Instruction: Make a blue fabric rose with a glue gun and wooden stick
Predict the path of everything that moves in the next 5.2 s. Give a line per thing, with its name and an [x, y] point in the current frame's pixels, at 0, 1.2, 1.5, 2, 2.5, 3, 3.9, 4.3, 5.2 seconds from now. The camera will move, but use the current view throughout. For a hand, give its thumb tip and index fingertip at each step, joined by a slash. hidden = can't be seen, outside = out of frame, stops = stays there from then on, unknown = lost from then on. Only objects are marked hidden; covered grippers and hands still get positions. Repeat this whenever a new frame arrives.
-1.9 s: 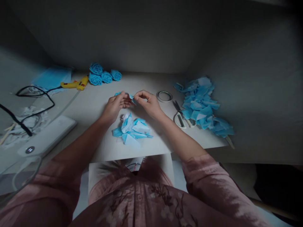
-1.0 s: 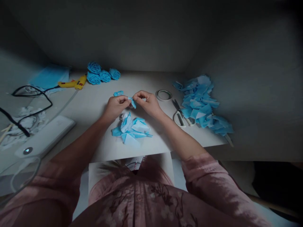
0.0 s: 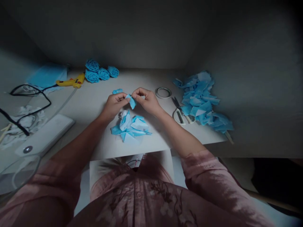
blue and white fabric square: [131, 100] [135, 93] [137, 97] [129, 99] [128, 98] [127, 100] [127, 98] [124, 96] [125, 108]
left hand: [131, 99]/[130, 101] [132, 97]/[131, 97] [123, 88]/[131, 95] [131, 96]/[129, 98] [129, 95]/[128, 97] [130, 97]/[128, 99] [129, 96]/[127, 98] [124, 91]/[123, 93] [118, 87]/[121, 86]
right hand: [132, 94]/[133, 98] [141, 81]/[139, 78] [139, 84]/[138, 78] [142, 84]/[140, 83] [137, 92]/[134, 93] [132, 96]/[131, 98] [135, 94]/[135, 97] [141, 85]/[142, 90] [139, 82]/[137, 88]

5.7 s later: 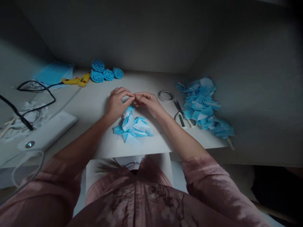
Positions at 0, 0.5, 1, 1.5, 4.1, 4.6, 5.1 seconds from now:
blue and white fabric square: [129, 110] [129, 110] [129, 110] [129, 110] [133, 92] [130, 96] [132, 92]
left hand: [132, 97]/[133, 97] [132, 96]/[133, 97] [131, 95]/[131, 98] [131, 92]/[132, 101] [76, 108]/[80, 102] [128, 91]/[127, 85] [131, 89]/[127, 76]
right hand: [135, 95]/[134, 95] [139, 85]/[133, 92] [135, 96]/[132, 91] [137, 93]/[137, 98] [134, 95]/[133, 81] [136, 92]/[133, 77] [135, 85]/[136, 81]

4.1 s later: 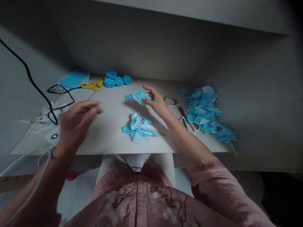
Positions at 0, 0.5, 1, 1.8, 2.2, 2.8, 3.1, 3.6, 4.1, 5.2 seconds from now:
left hand: [98, 107]/[100, 102] [137, 96]/[137, 90] [140, 94]/[136, 83] [137, 98]/[137, 96] [139, 99]/[138, 99] [139, 104]/[138, 96] [140, 105]/[139, 97] [140, 100]/[137, 105] [140, 100]/[136, 104] [140, 103]/[137, 105]
right hand: [142, 99]/[141, 87] [146, 96]/[143, 84] [143, 91]/[144, 88] [142, 104]/[140, 100] [141, 102]/[142, 103] [141, 101]/[142, 99] [140, 104]/[139, 93] [140, 102]/[140, 92] [143, 105]/[137, 100] [140, 101]/[141, 93]

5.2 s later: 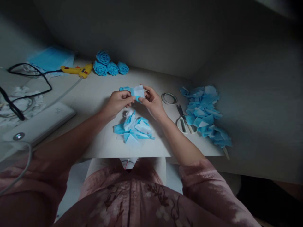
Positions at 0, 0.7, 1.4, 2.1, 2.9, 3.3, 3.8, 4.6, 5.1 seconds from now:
blue and white fabric square: [137, 93] [139, 102] [137, 101] [138, 98] [131, 92] [133, 91] [138, 95] [151, 113] [151, 113]
thin white tape roll: [169, 98] [169, 98] [169, 98] [169, 98] [169, 98] [168, 98] [150, 99] [149, 100] [148, 100]
left hand: [137, 99]/[133, 101] [137, 100]/[135, 102] [137, 95]/[134, 99] [135, 93]/[133, 99] [131, 89]/[127, 95] [131, 89]/[127, 93] [137, 96]/[132, 100] [145, 112]/[144, 114] [144, 112]/[143, 115]
right hand: [137, 97]/[139, 86] [138, 96]/[138, 95] [138, 97]/[136, 99] [137, 96]/[143, 102] [150, 92]/[147, 91] [166, 103]/[166, 103] [158, 99]/[155, 100] [155, 108]/[152, 97] [162, 106]/[154, 97]

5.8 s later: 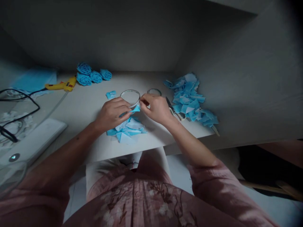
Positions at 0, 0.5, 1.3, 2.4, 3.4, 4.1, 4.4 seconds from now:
blue and white fabric square: [136, 108] [132, 106] [127, 103] [123, 99] [125, 100] [121, 97] [120, 96]
thin white tape roll: [130, 98] [130, 99] [127, 96] [124, 92] [124, 90] [120, 90] [120, 86]
white-handled scissors: [172, 109] [172, 110] [171, 111] [170, 100] [141, 94] [145, 95] [146, 96]
left hand: [131, 111]/[130, 114] [128, 108]/[126, 111] [125, 104]/[122, 107] [120, 98]/[118, 103] [121, 99]/[120, 103] [118, 97]/[117, 101] [117, 96]/[116, 100]
right hand: [142, 102]/[140, 105] [147, 102]/[145, 105] [171, 111]/[168, 112] [170, 102]/[168, 96] [136, 97]/[139, 92] unknown

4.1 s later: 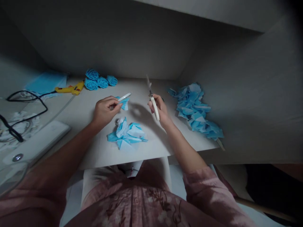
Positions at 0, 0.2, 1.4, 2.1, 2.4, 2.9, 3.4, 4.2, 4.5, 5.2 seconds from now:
blue and white fabric square: [124, 104] [123, 103] [129, 109] [124, 104] [119, 99] [118, 100] [119, 97] [121, 100] [123, 100] [126, 102]
thin white tape roll: [124, 98] [124, 94] [130, 99] [128, 96] [118, 93] [129, 99] [140, 100] [154, 100] stops
white-handled scissors: [147, 104] [149, 104] [145, 106] [148, 104] [151, 105] [142, 121] stops
left hand: [121, 103]/[120, 108] [120, 102]/[119, 107] [125, 109]/[125, 111] [122, 104]/[119, 109] [116, 99]/[113, 104] [118, 99]/[113, 104] [118, 97]/[115, 101] [122, 100]/[117, 105] [124, 101]/[120, 106] [126, 104]/[122, 109]

